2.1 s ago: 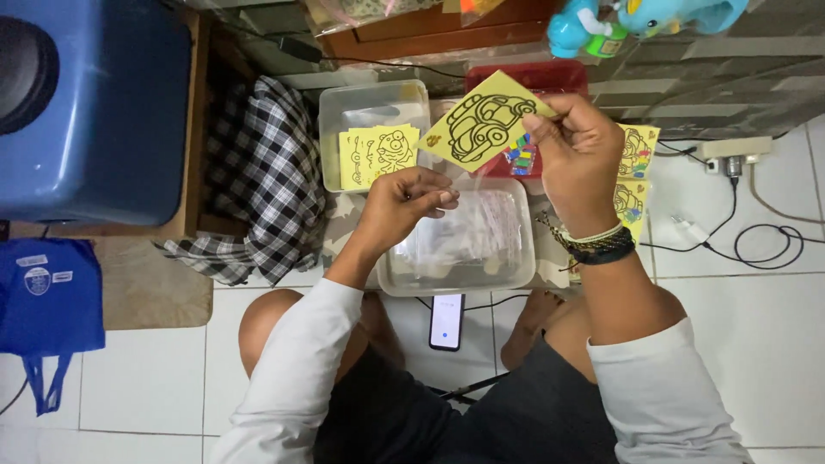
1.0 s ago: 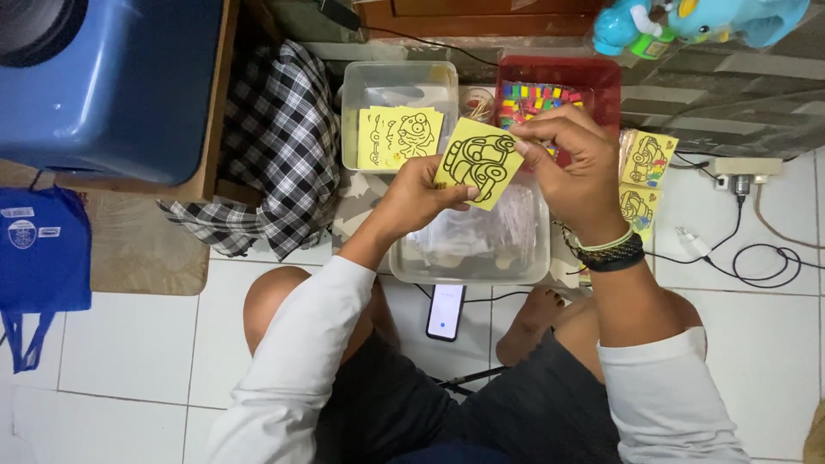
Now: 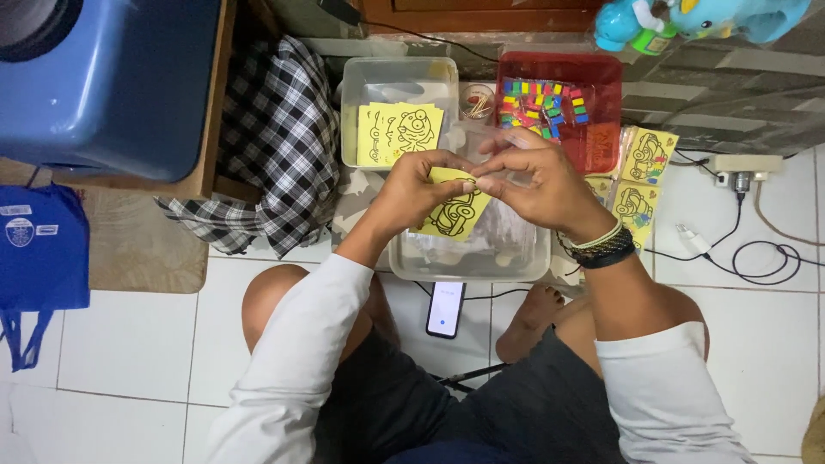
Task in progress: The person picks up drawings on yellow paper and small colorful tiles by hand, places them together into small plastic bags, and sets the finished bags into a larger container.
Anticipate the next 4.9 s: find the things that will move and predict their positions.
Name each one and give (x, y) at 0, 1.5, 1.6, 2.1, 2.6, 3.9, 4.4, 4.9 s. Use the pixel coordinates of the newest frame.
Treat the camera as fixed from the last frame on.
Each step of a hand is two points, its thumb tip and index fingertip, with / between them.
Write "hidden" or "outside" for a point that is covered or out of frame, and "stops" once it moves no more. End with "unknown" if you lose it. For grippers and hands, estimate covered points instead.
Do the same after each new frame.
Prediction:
yellow card with car drawing: (452, 205) (432, 151) (427, 147) (422, 150) (432, 144) (465, 161) (472, 174) (472, 175)
small clear plastic bag: (458, 187) (441, 132) (436, 129) (430, 130) (441, 122) (477, 148) (480, 161) (480, 161)
strip of colorful tiles: hidden hidden hidden hidden (591, 88) (525, 126) (498, 157) (483, 169)
left hand: (471, 189)/(473, 172) (420, 165)/(423, 150) (416, 162)/(417, 147) (414, 165)/(411, 136) (425, 161)/(424, 134) (447, 177)/(455, 159) (466, 190)/(469, 176) (471, 191)/(471, 177)
right hand: (478, 183)/(477, 177) (557, 95)/(557, 99) (557, 115)/(557, 113) (543, 136)/(544, 134) (599, 87)/(610, 73) (526, 120)/(528, 116) (504, 131)/(500, 120) (501, 141)/(496, 138)

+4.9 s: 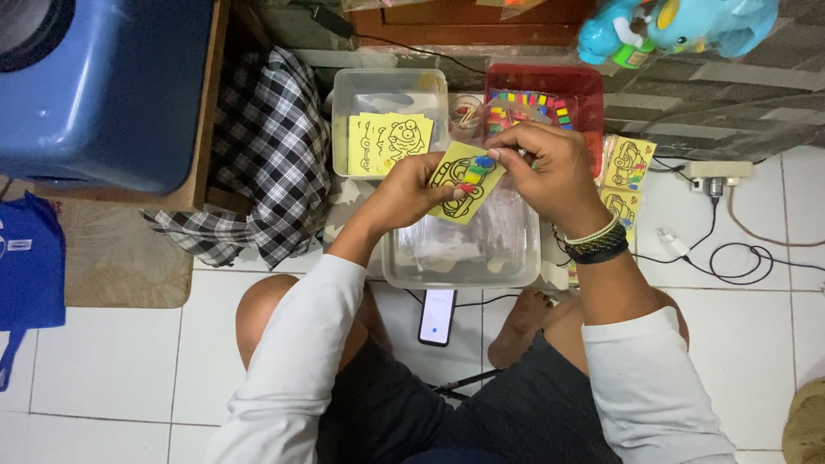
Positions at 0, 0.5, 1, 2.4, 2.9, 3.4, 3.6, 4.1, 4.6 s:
yellow card with car drawing: (464, 182) (456, 171) (393, 134) (388, 139) (436, 161) (446, 176) (450, 185) stops
small clear plastic bag: (472, 169) (463, 158) (400, 114) (395, 116) (441, 148) (453, 165) (457, 173) (466, 176) (463, 173)
strip of colorful tiles: (474, 177) (466, 189) (399, 152) (400, 156) (440, 174) (448, 193) (457, 202) (467, 214) (460, 212)
small wooden stick: hidden hidden hidden (483, 101) (511, 107) (470, 158) (473, 163) hidden hidden
left hand: (463, 197)/(463, 184) (455, 184)/(452, 173) (381, 151)/(380, 129) (386, 153)/(383, 137) (418, 177)/(422, 156) (431, 189)/(436, 173) (444, 200)/(447, 188) (452, 198)/(449, 199) (448, 190)/(450, 188)
right hand: (492, 149)/(487, 146) (486, 141)/(483, 140) (495, 77)/(493, 69) (507, 97)/(501, 91) (539, 101)/(536, 108) (488, 148)/(489, 148) (467, 162)/(475, 156) (466, 162)/(470, 156) (476, 169)/(476, 162)

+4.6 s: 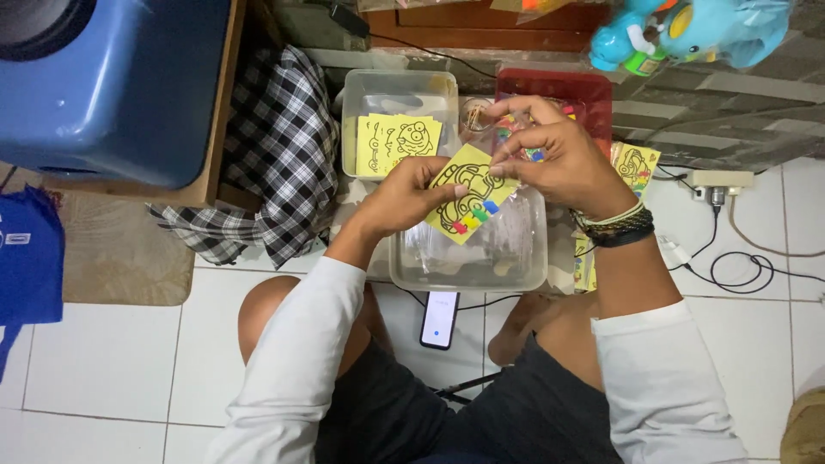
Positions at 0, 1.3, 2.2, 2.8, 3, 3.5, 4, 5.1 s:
yellow card with car drawing: (469, 193) (465, 164) (439, 143) (440, 142) (438, 140) (435, 137) (440, 135) (455, 179)
small clear plastic bag: (480, 178) (476, 145) (448, 121) (447, 120) (445, 118) (444, 114) (449, 111) (459, 162)
strip of colorful tiles: (476, 217) (477, 186) (452, 163) (452, 162) (450, 160) (449, 157) (452, 155) (474, 189)
left hand: (463, 194)/(465, 193) (451, 178)/(464, 158) (426, 158)/(434, 142) (427, 156)/(433, 140) (425, 154)/(432, 137) (422, 150)/(428, 133) (428, 149)/(430, 130) (436, 141)/(443, 134)
right hand: (493, 174)/(493, 167) (506, 141)/(510, 134) (569, 87)/(571, 87) (580, 82)/(578, 81) (578, 83)/(577, 83) (563, 104)/(557, 108) (550, 99)/(547, 98) (486, 137)/(488, 136)

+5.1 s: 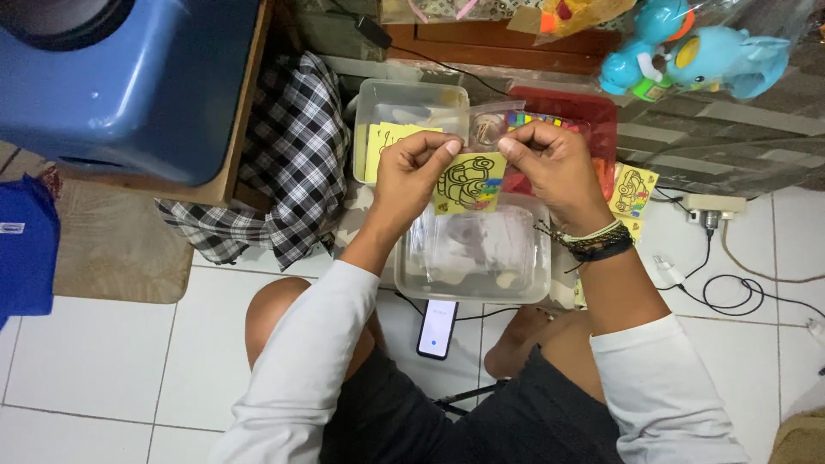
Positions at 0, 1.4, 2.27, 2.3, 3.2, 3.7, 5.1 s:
yellow card with car drawing: (469, 183) (468, 170) (461, 175) (461, 175) (463, 181) (466, 179) (478, 165)
small clear plastic bag: (474, 166) (470, 161) (461, 174) (461, 174) (463, 179) (466, 178) (478, 165)
strip of colorful tiles: (487, 193) (484, 182) (479, 183) (479, 183) (479, 193) (482, 191) (497, 179)
left hand: (454, 145)/(461, 139) (454, 150)/(462, 128) (451, 156)/(457, 139) (451, 156)/(457, 140) (445, 157)/(443, 149) stops
right hand: (502, 144)/(503, 143) (495, 150)/(503, 114) (498, 158)/(495, 141) (498, 158)/(495, 142) (495, 161)/(498, 157) (501, 155)/(500, 152) (512, 155)/(518, 147)

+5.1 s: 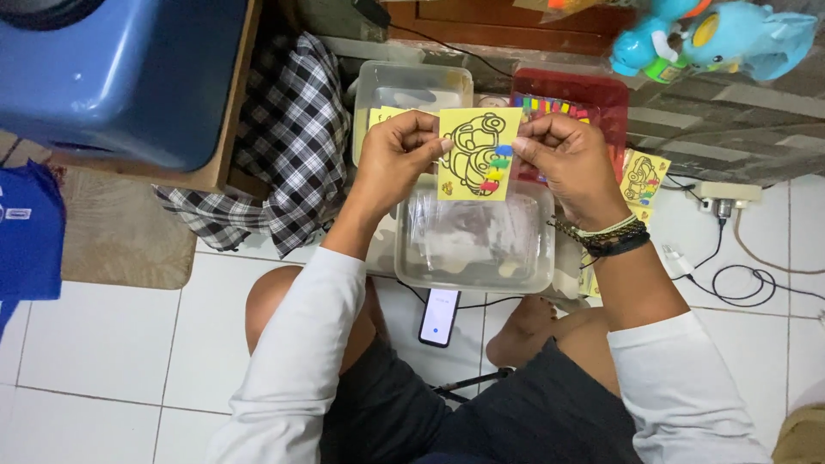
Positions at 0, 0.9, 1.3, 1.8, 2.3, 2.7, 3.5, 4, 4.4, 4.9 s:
yellow card with car drawing: (477, 153) (591, 144) (654, 148) (686, 163) (656, 172) (638, 177) stops
small clear plastic bag: (477, 153) (593, 144) (655, 148) (689, 163) (657, 172) (638, 177) stops
strip of colorful tiles: (496, 169) (617, 160) (683, 159) (698, 176) (664, 180) (645, 187) stops
small clear plastic bag: hidden hidden hidden hidden hidden hidden hidden (474, 227) (494, 218) (496, 219)
left hand: (447, 142)/(442, 133) (530, 163)/(528, 160) (533, 161)/(532, 162) (506, 175)/(505, 175) (478, 189)/(478, 185) (478, 190)/(476, 185) (454, 229)/(461, 205) (458, 230)/(457, 221) (461, 225)/(460, 221) (466, 222)/(473, 195)
right hand: (513, 143)/(519, 135) (608, 142)/(612, 137) (664, 143)/(671, 140) (708, 171)/(706, 165) (677, 178)/(675, 174) (652, 185)/(660, 180) (685, 141)/(694, 123) (558, 192)/(557, 170) (549, 201)/(548, 180) (530, 195)/(523, 183)

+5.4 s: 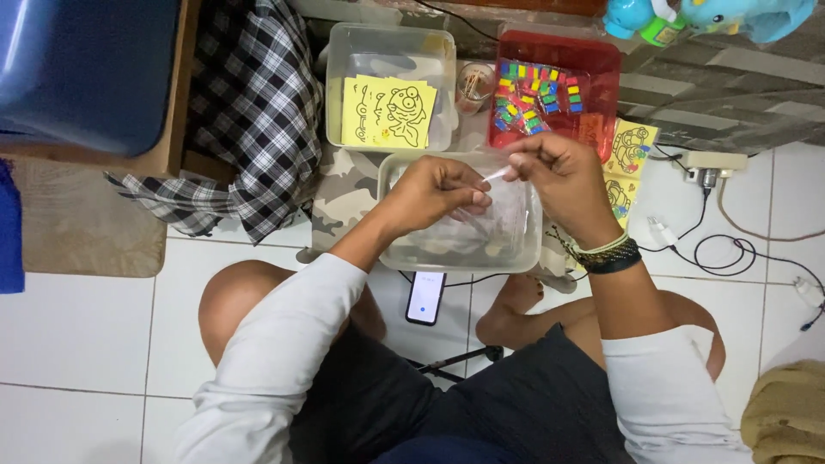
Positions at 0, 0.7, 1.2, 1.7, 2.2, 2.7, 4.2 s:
small clear plastic bag: (487, 196) (479, 181) (433, 111) (322, 38) (316, 31) (350, 43) (437, 144)
yellow card with fish drawing: (404, 116) (404, 116) (404, 116) (397, 105) (390, 111) (475, 75) (461, 104)
left hand: (476, 197)/(486, 187) (468, 189)/(471, 173) (417, 133)/(420, 118) (324, 82)/(319, 70) (318, 78)/(313, 67) (351, 87)/(347, 77) (439, 151)/(438, 135)
right hand: (514, 159)/(509, 147) (485, 193)/(487, 179) (484, 120)/(485, 118) (405, 131)/(411, 82) (405, 83)/(405, 71) (528, 78)/(522, 73) (505, 81)/(505, 64)

